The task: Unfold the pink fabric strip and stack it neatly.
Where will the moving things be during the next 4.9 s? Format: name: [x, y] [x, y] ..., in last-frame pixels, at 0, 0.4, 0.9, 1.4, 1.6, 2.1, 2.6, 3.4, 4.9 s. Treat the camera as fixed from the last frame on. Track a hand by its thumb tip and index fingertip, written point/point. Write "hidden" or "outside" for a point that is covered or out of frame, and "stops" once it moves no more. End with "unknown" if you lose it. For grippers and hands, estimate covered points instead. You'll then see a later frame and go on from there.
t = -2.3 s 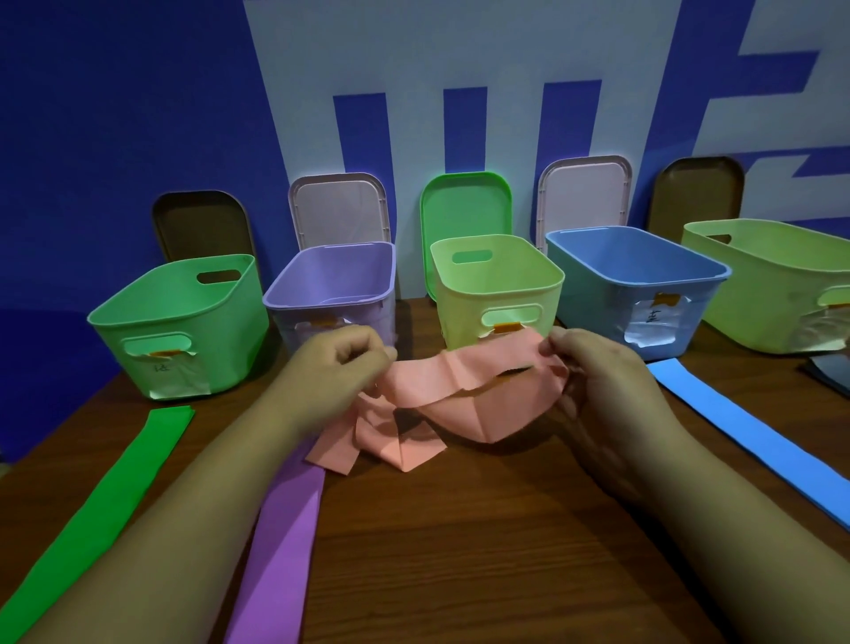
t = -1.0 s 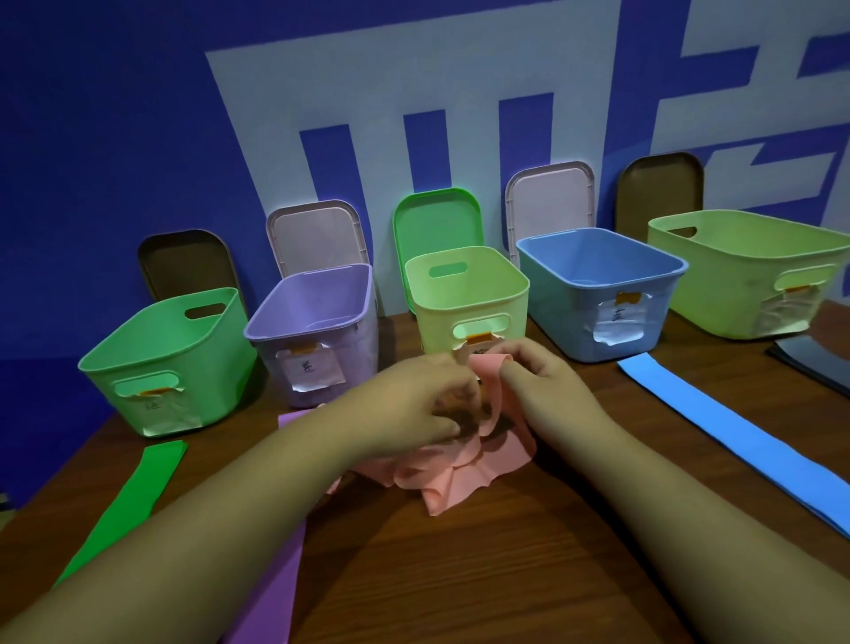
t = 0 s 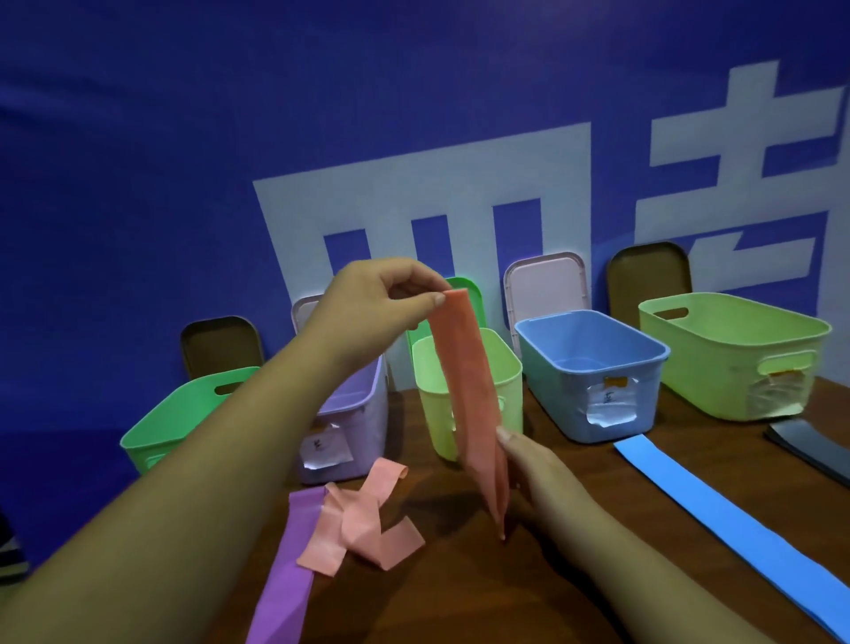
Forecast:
pink fabric strip: [473, 398] [468, 377] [443, 432] [502, 563] [515, 597] [535, 614] [532, 623] stops
pink fabric strip: [377, 534] [377, 534] [377, 534] [377, 534] [377, 534] [377, 534] [377, 534] [371, 471] [378, 538]
left hand: [438, 297]/[444, 289] [425, 253]/[430, 246] [393, 281]/[398, 277] [442, 401]/[442, 396] [460, 437]/[463, 434] [480, 467]/[485, 464] [429, 491]/[442, 485] [407, 426]/[404, 429] [410, 499]/[430, 486]
right hand: [489, 421]/[475, 430] [480, 462]/[472, 442] [482, 535]/[479, 540] outside/[547, 614] outside/[560, 621] outside/[569, 630] [526, 589]/[555, 600] [429, 499]/[435, 527] [427, 490]/[429, 519]

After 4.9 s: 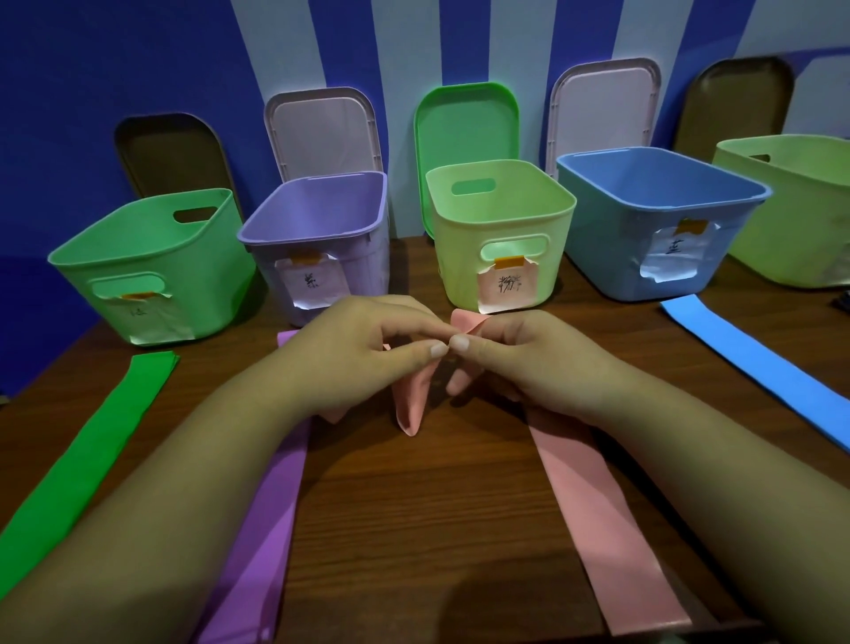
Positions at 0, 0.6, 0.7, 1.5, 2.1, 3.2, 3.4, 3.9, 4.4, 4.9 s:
pink fabric strip: [418, 378] [426, 374] [426, 375] [427, 378] [439, 369] [485, 375] [514, 372] [529, 372] [539, 377] [565, 184]
left hand: [434, 344]/[458, 332] [428, 339]/[457, 326] [428, 340]/[457, 327] [436, 347]/[456, 324] [439, 350]/[459, 322] [426, 336]/[451, 344] [466, 342]/[483, 322] [502, 294]/[497, 281] [515, 305]/[510, 292] [475, 23]/[486, 17]
right hand: [458, 335]/[456, 368] [464, 340]/[457, 369] [465, 340]/[460, 369] [459, 351]/[452, 365] [464, 359]/[454, 360] [533, 269]/[514, 258] [529, 275]/[504, 287] [530, 284]/[518, 313] [541, 278]/[511, 305] [536, 257]/[515, 246]

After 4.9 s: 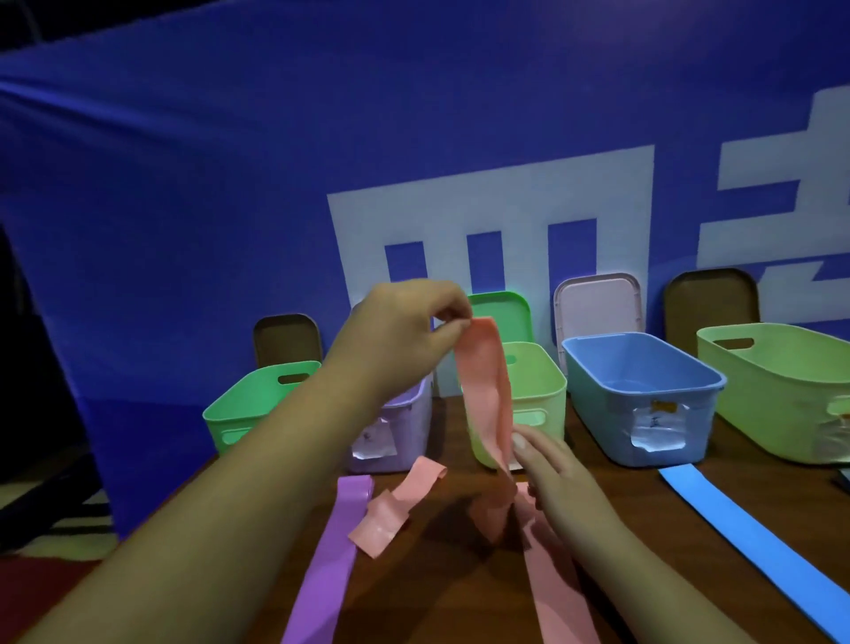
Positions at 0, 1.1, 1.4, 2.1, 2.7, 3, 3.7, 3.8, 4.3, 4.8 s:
pink fabric strip: [489, 412] [478, 395] [516, 470] [559, 597] [560, 609] [563, 614] [571, 635] stops
pink fabric strip: [397, 506] [397, 506] [397, 506] [397, 506] [397, 506] [397, 506] [414, 485] [413, 484] [405, 498] [388, 522]
left hand: [457, 318]/[463, 315] [435, 245]/[444, 240] [465, 323]/[475, 319] [521, 462]/[526, 460] [519, 473]/[527, 476] [523, 477]/[525, 475] [412, 517]/[410, 493] [407, 508]/[410, 491] [422, 471]/[413, 488] [412, 489]/[407, 508]
right hand: [516, 432]/[502, 423] [505, 506]/[494, 515] [543, 577]/[541, 573] outside/[601, 642] outside/[590, 615] outside/[608, 633] [437, 513]/[456, 533] [430, 509]/[449, 532] [419, 500]/[417, 534] [425, 513]/[425, 542]

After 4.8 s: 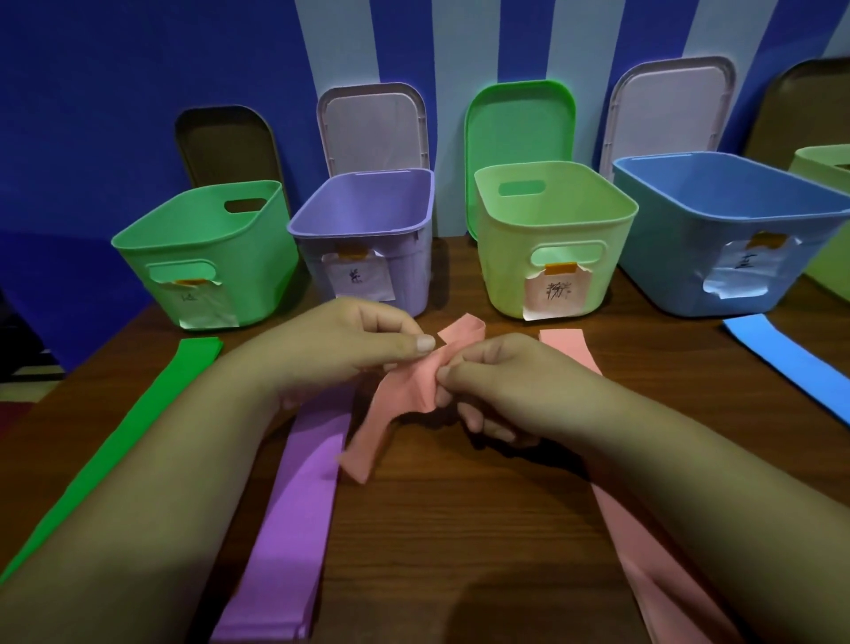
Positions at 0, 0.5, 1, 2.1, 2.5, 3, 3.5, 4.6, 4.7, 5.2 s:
pink fabric strip: [405, 388] [401, 395] [401, 395] [423, 403] [429, 401] [434, 414] [440, 349] [437, 322] [449, 314] [545, 363]
left hand: [432, 343]/[422, 367] [437, 361]/[444, 364] [440, 359]/[447, 369] [441, 351]/[442, 358] [444, 350]/[440, 358] [448, 351]/[449, 359] [402, 291]/[412, 307] [412, 179]/[413, 221] [431, 172]/[428, 201] [497, 171]/[461, 221]
right hand: [446, 373]/[446, 407] [442, 343]/[435, 400] [443, 357]/[434, 395] [443, 352]/[425, 380] [446, 361]/[432, 394] [452, 364]/[436, 389] [474, 369]/[458, 386] [436, 365]/[432, 341] [430, 383]/[414, 342] [494, 305]/[475, 269]

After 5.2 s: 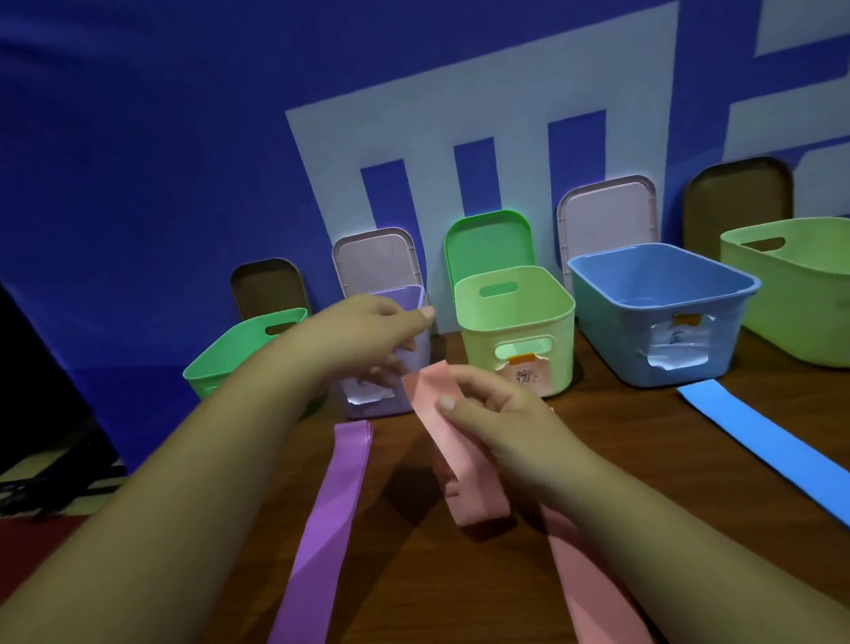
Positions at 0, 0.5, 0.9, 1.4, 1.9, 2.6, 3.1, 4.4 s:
pink fabric strip: [461, 445] [467, 441] [459, 428] [435, 343] [435, 320] [537, 425] [569, 504] [574, 530]
left hand: [435, 308]/[420, 340] [437, 362]/[441, 345] [433, 342]/[433, 320] [410, 237]/[410, 212] [389, 162]/[382, 138] [486, 284]/[483, 263] [524, 379]/[527, 371] [537, 412]/[539, 403]
right hand: [443, 401]/[425, 377] [453, 397]/[431, 372] [454, 388]/[440, 361] [451, 381]/[456, 349] [461, 387]/[480, 420] [570, 526]/[570, 468] [598, 597]/[610, 566] outside/[613, 635]

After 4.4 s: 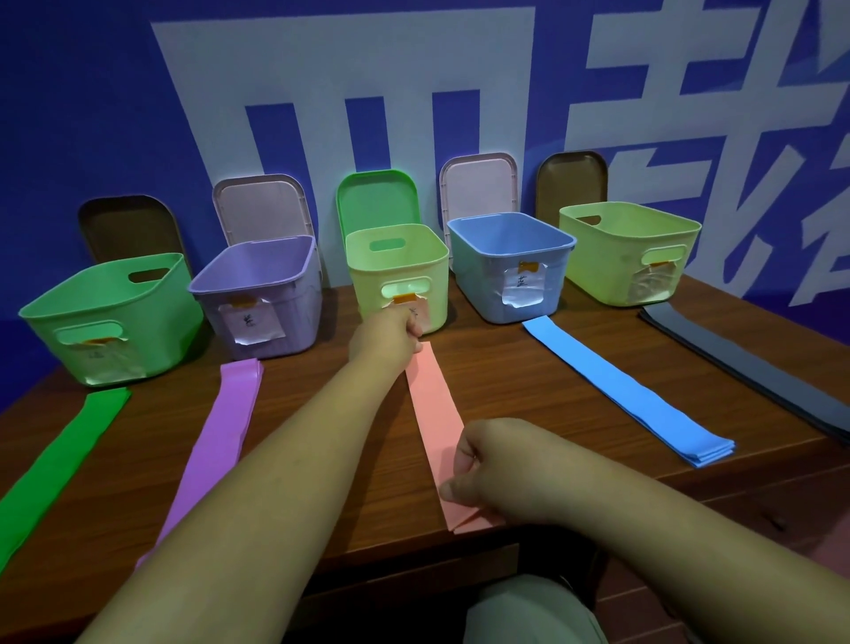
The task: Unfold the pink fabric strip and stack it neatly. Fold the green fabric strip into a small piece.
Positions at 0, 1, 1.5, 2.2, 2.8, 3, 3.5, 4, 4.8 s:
pink fabric strip: [441, 428] [380, 364] stops
green fabric strip: [53, 467] [53, 467] [53, 467] [54, 516] [9, 513] [7, 529] outside [17, 534] [37, 457]
left hand: [417, 344]/[418, 336] [244, 339]/[253, 344] [52, 415]/[54, 411] [69, 432]/[60, 410] [46, 444]/[58, 421] [44, 447]/[55, 427] [39, 451]/[54, 429] outside/[47, 420] [46, 442]/[54, 421]
right hand: [439, 485]/[460, 476] [305, 425]/[332, 441] [123, 400]/[134, 410] [108, 387]/[118, 387] [28, 409]/[26, 403] [22, 439]/[17, 430] [8, 498]/outside [51, 446]/[79, 447] [53, 397]/[48, 383]

